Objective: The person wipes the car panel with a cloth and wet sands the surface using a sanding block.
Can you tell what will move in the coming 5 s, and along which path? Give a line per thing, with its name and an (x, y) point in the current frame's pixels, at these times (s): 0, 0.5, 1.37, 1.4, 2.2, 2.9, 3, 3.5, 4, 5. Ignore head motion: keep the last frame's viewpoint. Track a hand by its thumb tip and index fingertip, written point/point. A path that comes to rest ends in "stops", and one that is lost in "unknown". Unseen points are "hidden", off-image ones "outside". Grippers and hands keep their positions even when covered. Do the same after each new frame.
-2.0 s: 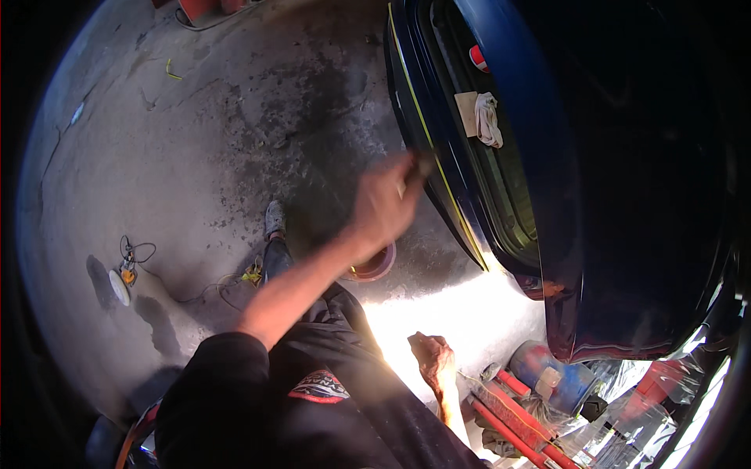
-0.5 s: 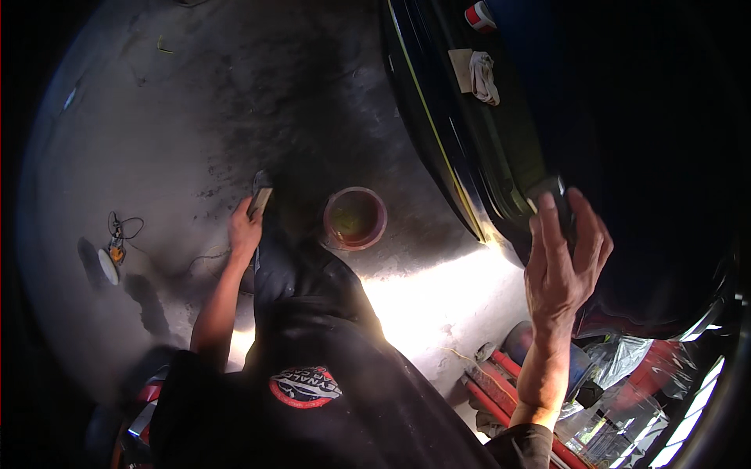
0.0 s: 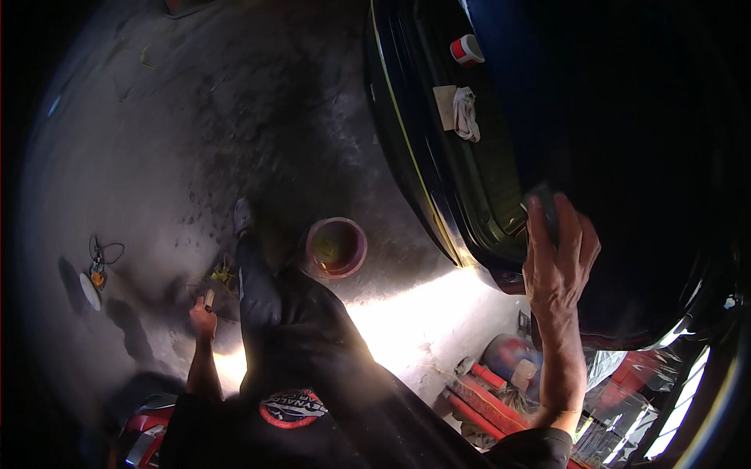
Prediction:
gray sandpaper-wrapped sanding block: (541, 203) (546, 138) (542, 56) (548, 69) (547, 50) (539, 120) (530, 153) (578, 227) (516, 49) outside
flat dark and tan wiping pad: (209, 300) (202, 250) (198, 249) (198, 249) (202, 254) outside hidden hidden hidden (185, 194)
left hand: (206, 309)/(202, 295) (197, 260)/(195, 245) (194, 258)/(193, 244) (194, 257)/(193, 242) (199, 262)/(196, 248) outside outside (475, 234)/(504, 217) (147, 264)/(147, 256) (182, 205)/(185, 191)
right hand: (542, 223)/(536, 197) (549, 160)/(535, 128) (554, 96)/(528, 59) (556, 100)/(530, 63) (549, 70)/(536, 51) (534, 161)/(535, 115) (526, 192)/(536, 142) (565, 257)/(587, 221) (532, 85)/(510, 54) (504, 6)/outside

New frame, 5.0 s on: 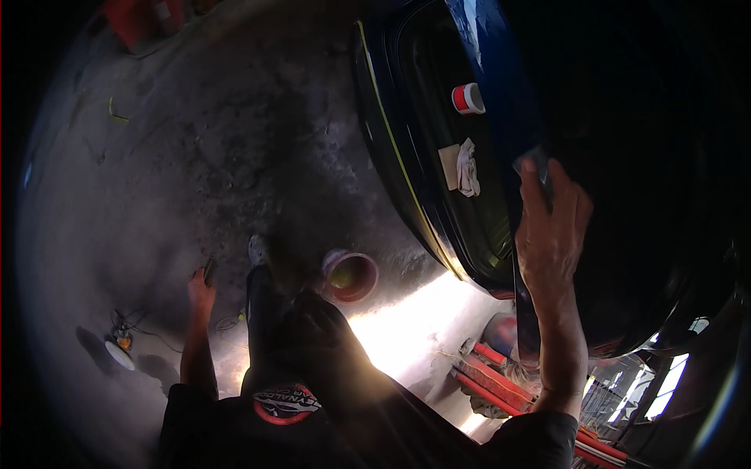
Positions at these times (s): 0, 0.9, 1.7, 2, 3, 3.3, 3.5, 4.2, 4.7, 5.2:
gray sandpaper-wrapped sanding block: (533, 165) (533, 105) (528, 113) (517, 137) (525, 92) (507, 47) (543, 37) (502, 342) (495, 366) (488, 364)
flat dark and tan wiping pad: (210, 270) (208, 267) (204, 265) (208, 267) (208, 256) (238, 166) (304, 35) (534, 225) (415, 247) (541, 182)
left hand: (210, 281)/(209, 266) (207, 277)/(207, 263) (203, 275)/(203, 261) (205, 276)/(205, 262) (209, 267)/(206, 253) (237, 173)/(229, 158) (306, 56)/(298, 24) (507, 251)/(532, 238) (415, 258)/(413, 239) (511, 198)/(536, 189)
right hand: (538, 181)/(524, 145) (536, 145)/(523, 116) (533, 155)/(515, 117) (526, 162)/(507, 126) (534, 153)/(511, 111) (520, 89)/(494, 47) (552, 90)/(542, 62) (498, 355)/(507, 345) (492, 372)/(502, 366) (483, 371)/(493, 365)

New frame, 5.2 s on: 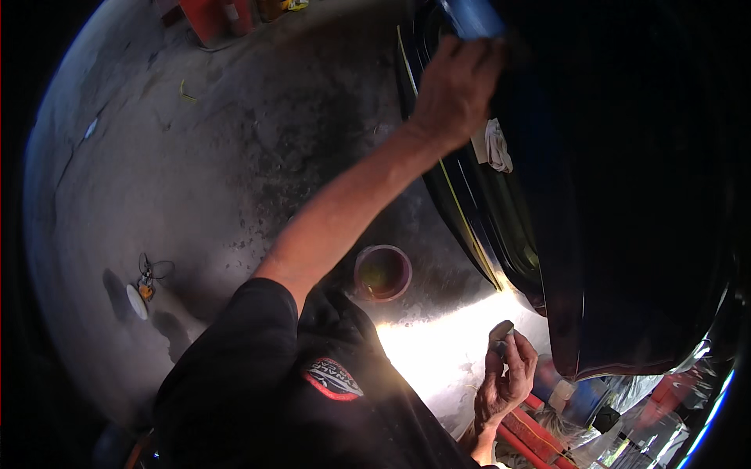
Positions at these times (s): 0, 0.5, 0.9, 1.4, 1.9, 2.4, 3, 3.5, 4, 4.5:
gray sandpaper-wrapped sanding block: (502, 335) (517, 367) (547, 260) (547, 198) (525, 100) (516, 64) (503, 71) (471, 18) (499, 21) (491, 8)
flat dark and tan wiping pad: (512, 50) (494, 273) (363, 225) (227, 288) (262, 241) (243, 261) (250, 248) (246, 247) (241, 238) (240, 248)
left hand: (492, 78)/(506, 55) (488, 283)/(497, 268) (355, 234)/(356, 217) (228, 300)/(228, 289) (258, 248)/(258, 233) (239, 270)/(239, 256) (244, 256)/(246, 243) (243, 256)/(243, 241) (236, 248)/(236, 234) (234, 256)/(235, 243)
right hand: (496, 348)/(509, 333) (507, 381)/(522, 369) (537, 278)/(536, 260) (552, 220)/(537, 194) (531, 126)/(513, 96) (524, 106)/(507, 78) (510, 102)/(490, 73) (488, 60)/(468, 27) (505, 51)/(487, 19) (499, 26)/(480, 2)

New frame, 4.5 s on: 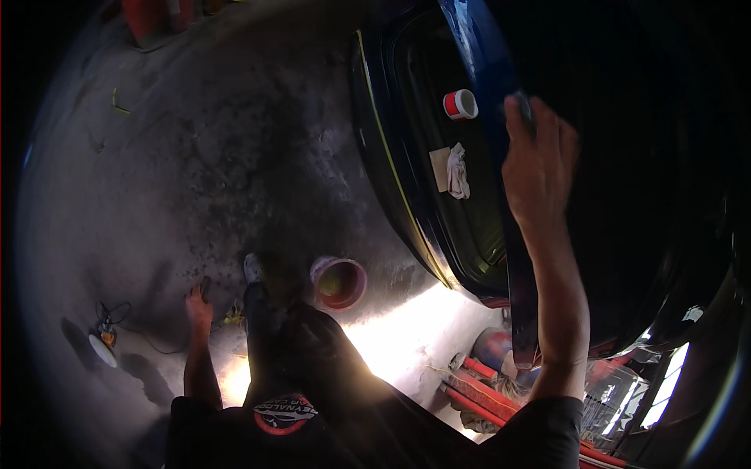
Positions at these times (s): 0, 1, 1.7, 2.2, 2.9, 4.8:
gray sandpaper-wrapped sanding block: (522, 108) (507, 54) (496, 24) (502, 45) (500, 113) (428, 358)
flat dark and tan wiping pad: (204, 287) (206, 278) (211, 273) (209, 266) (216, 264) (463, 135)
left hand: (201, 297)/(199, 283) (203, 289)/(201, 275) (209, 282)/(205, 269) (207, 275)/(204, 261) (213, 273)/(211, 259) (459, 127)/(476, 110)
right hand: (522, 129)/(514, 99) (514, 92)/(497, 59) (515, 72)/(492, 45) (515, 87)/(496, 58) (504, 142)/(486, 109) (428, 359)/(432, 351)

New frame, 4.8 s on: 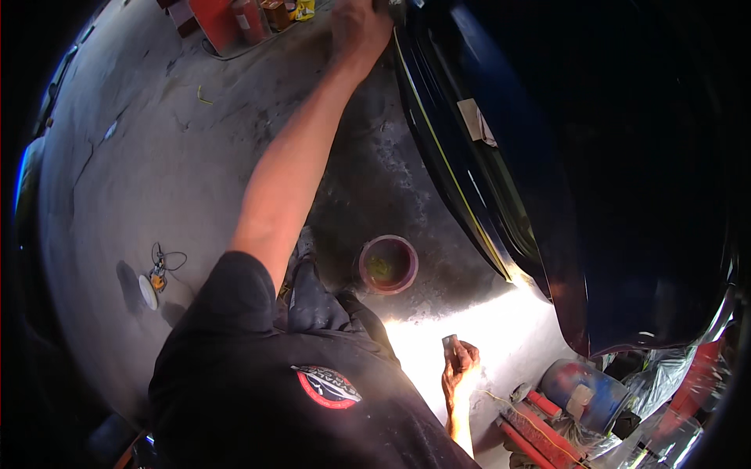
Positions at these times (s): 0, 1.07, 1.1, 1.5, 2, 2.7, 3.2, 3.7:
gray sandpaper-wrapped sanding block: (451, 348) (527, 162) (528, 163) (504, 83) (508, 102) (505, 69) (501, 97) (492, 58)
flat dark and tan wiping pad: (393, 9) (249, 302) (244, 305) (265, 274) (261, 267) (264, 276) (261, 271) (256, 259)
left hand: (384, 3)/outside (249, 310)/(248, 301) (245, 313)/(245, 304) (261, 282)/(260, 271) (258, 274)/(257, 262) (261, 282)/(259, 270) (257, 277)/(256, 265) (251, 266)/(251, 254)
right hand: (452, 350)/(457, 339) (546, 203)/(522, 175) (545, 198)/(521, 170) (524, 113)/(490, 87) (518, 104)/(489, 77) (525, 85)/(489, 62) (520, 92)/(483, 67) (521, 92)/(486, 62)

